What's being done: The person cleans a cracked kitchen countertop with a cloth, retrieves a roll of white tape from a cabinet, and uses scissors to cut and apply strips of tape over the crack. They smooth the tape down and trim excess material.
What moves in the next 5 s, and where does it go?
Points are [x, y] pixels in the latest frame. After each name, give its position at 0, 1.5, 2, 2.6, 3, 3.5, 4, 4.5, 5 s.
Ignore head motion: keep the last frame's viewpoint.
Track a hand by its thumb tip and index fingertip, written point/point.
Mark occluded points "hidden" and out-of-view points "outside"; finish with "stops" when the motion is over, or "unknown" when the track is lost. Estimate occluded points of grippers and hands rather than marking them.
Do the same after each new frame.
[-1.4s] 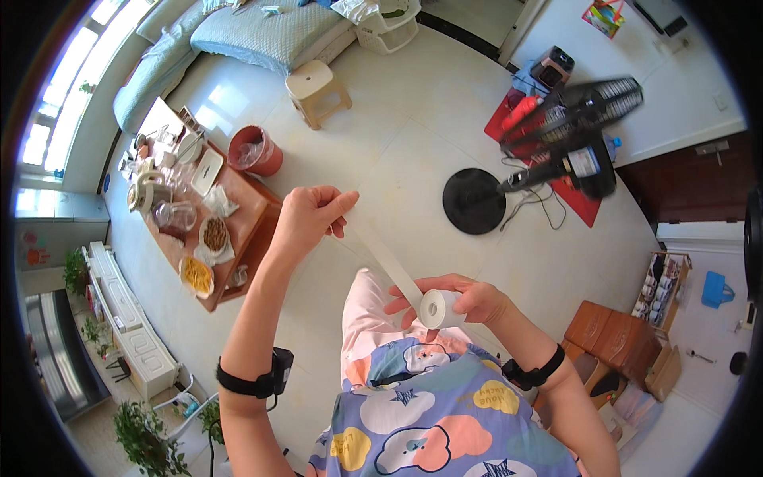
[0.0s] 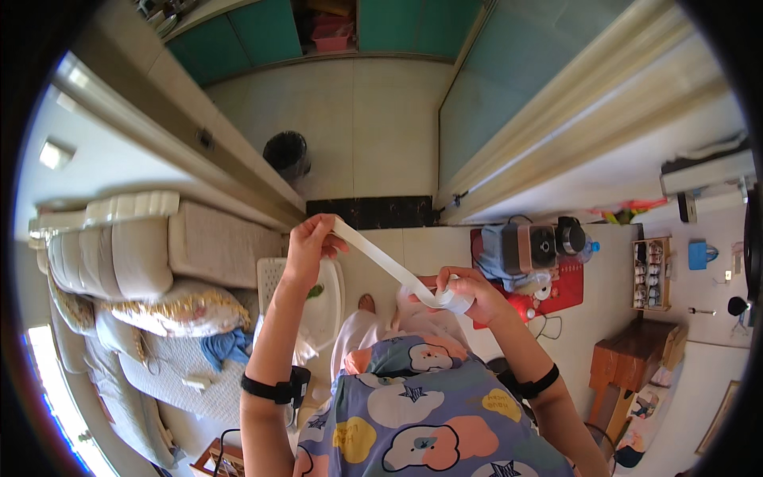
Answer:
white tape roll: [457, 299] outside [158, 32] [120, 74] [116, 84] [128, 66] [114, 76] [111, 84] [111, 84]
left hand: [328, 217]/[340, 225] [176, 53]/[177, 54] [120, 77]/[122, 79] [88, 110]/[91, 110] [102, 120]/[104, 119] [104, 104]/[105, 106] [95, 132]/[97, 133] [105, 120]/[108, 120] [104, 116]/[107, 116]
right hand: [454, 284]/[437, 290] [217, 3]/[219, 1] [156, 38]/[158, 39] [123, 76]/[120, 76] [121, 81]/[117, 86] [135, 67]/[128, 70] [119, 77]/[113, 81] [120, 74]/[113, 81] [126, 73]/[121, 74]

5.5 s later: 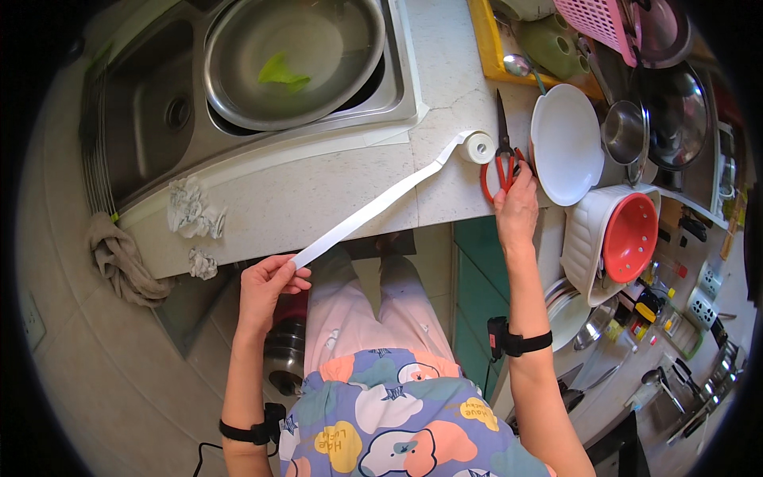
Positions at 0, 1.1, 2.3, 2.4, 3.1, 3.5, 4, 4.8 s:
red-handled scissors: [504, 155] [484, 223] [509, 200] [509, 171] stops
cut strip of white tape: hidden hidden [353, 215] [356, 220] [412, 297] [381, 394] [427, 440] [420, 429]
left hand: [290, 262]/[299, 258] [281, 266]/[288, 265] [281, 266]/[284, 257] [287, 279]/[290, 267] [364, 341]/[376, 323] [365, 408]/[377, 395] [415, 443]/[420, 434] [413, 433]/[413, 428]
right hand: [505, 192]/[521, 162] [475, 235]/[478, 229] [504, 217]/[518, 194] [504, 189]/[520, 166] [432, 315]/[419, 304] [402, 396]/[396, 397] [427, 443]/[433, 436] [422, 433]/[429, 432]

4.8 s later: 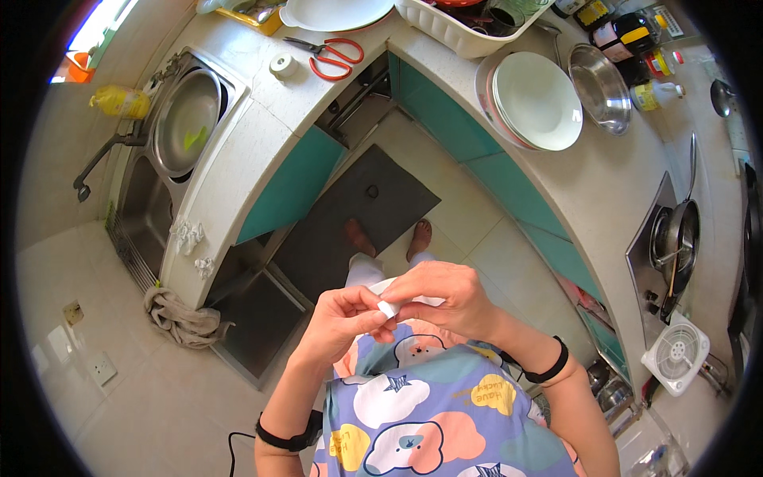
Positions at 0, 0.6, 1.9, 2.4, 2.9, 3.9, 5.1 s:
cut strip of white tape: [387, 304] [356, 265] [330, 256] [279, 232] [271, 259] [346, 275] [342, 293]
left hand: [381, 314]/[386, 311] [369, 311]/[380, 304] [331, 272]/[338, 272] [335, 275]/[339, 270] [343, 287]/[337, 282] [344, 286]/[342, 286] [338, 297]/[336, 292]
right hand: [401, 313]/[392, 298] [388, 311]/[374, 294] [347, 286]/[338, 261] [342, 273]/[333, 262] [353, 282]/[349, 278] [353, 277]/[356, 275] [344, 291]/[347, 289]

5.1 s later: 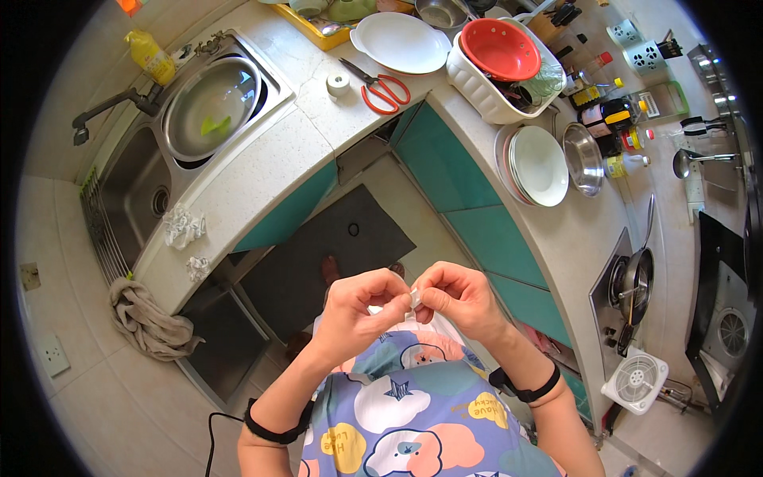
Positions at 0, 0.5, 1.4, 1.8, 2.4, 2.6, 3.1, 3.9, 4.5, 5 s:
cut strip of white tape: [414, 298] [387, 290] [410, 268] [423, 260] [447, 264] [454, 277] [448, 245] [438, 224] [426, 231] [467, 244]
left hand: [409, 302]/[403, 298] [381, 299]/[384, 302] [395, 251]/[397, 261] [412, 238]/[415, 248] [423, 238]/[444, 250] [427, 248]/[444, 260] [439, 214]/[445, 224] [427, 192]/[433, 197] [403, 178]/[404, 180] [409, 206]/[425, 214]
right hand: [421, 294]/[417, 295] [410, 293]/[403, 277] [425, 282]/[421, 279] [427, 286]/[427, 283] [463, 291]/[462, 292] [467, 304]/[469, 308] [456, 280]/[457, 277] [459, 259]/[456, 257] [466, 282]/[463, 283] [532, 284]/[535, 291]

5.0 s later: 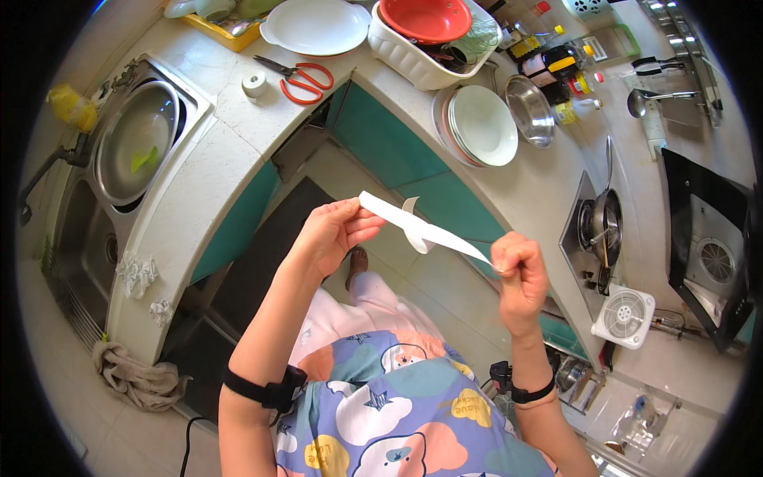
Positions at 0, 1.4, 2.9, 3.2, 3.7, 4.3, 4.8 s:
cut strip of white tape: [420, 228] [426, 282] [433, 244] [401, 241] [375, 254] [383, 265] [405, 247]
left hand: [351, 198]/[370, 201] [356, 227]/[370, 237] [415, 229]/[419, 239] [383, 219]/[387, 225] [356, 235]/[367, 232] [344, 251]/[382, 266] [419, 291]/[421, 272]
right hand: [498, 261]/[503, 267] [500, 323]/[502, 330] [475, 283]/[479, 283] [445, 279]/[446, 280] [435, 282]/[438, 282] [464, 275]/[470, 279] [439, 271]/[442, 266]

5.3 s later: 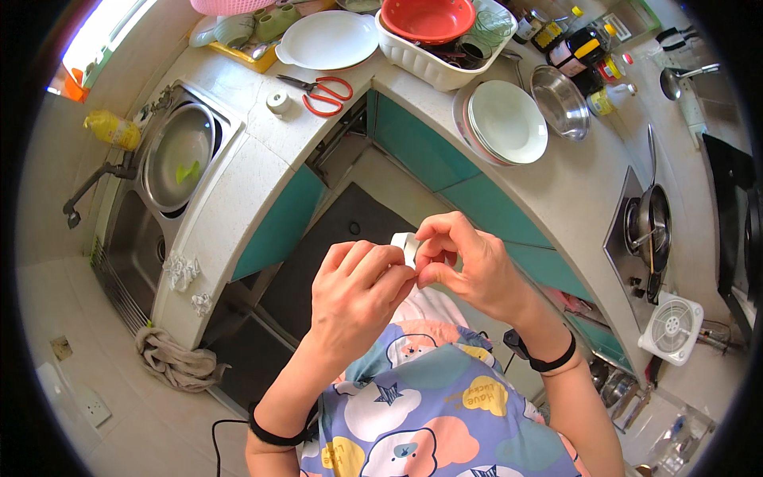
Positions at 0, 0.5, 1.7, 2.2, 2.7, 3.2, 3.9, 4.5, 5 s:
cut strip of white tape: [405, 248] [375, 251] [296, 214] [276, 224] [217, 197] [307, 266] [318, 244] [327, 213] [304, 186]
curled white tape backing strip: hidden hidden [350, 259] [388, 270] [498, 254] [472, 217] [342, 183] [382, 188] [365, 162]
left hand: [408, 280]/[404, 273] [346, 248]/[338, 247] [238, 170]/[239, 177] [207, 187]/[207, 192] [148, 184]/[149, 183] [298, 233]/[291, 235] [290, 212]/[293, 217] [282, 190]/[282, 190] [262, 171]/[258, 171]
right hand: [419, 275]/[424, 238] [366, 289]/[339, 224] [379, 276]/[381, 272] [448, 296]/[452, 292] [507, 281]/[509, 273] [529, 240]/[502, 234] [319, 252]/[366, 175] [368, 237]/[384, 186] [345, 203]/[368, 167]

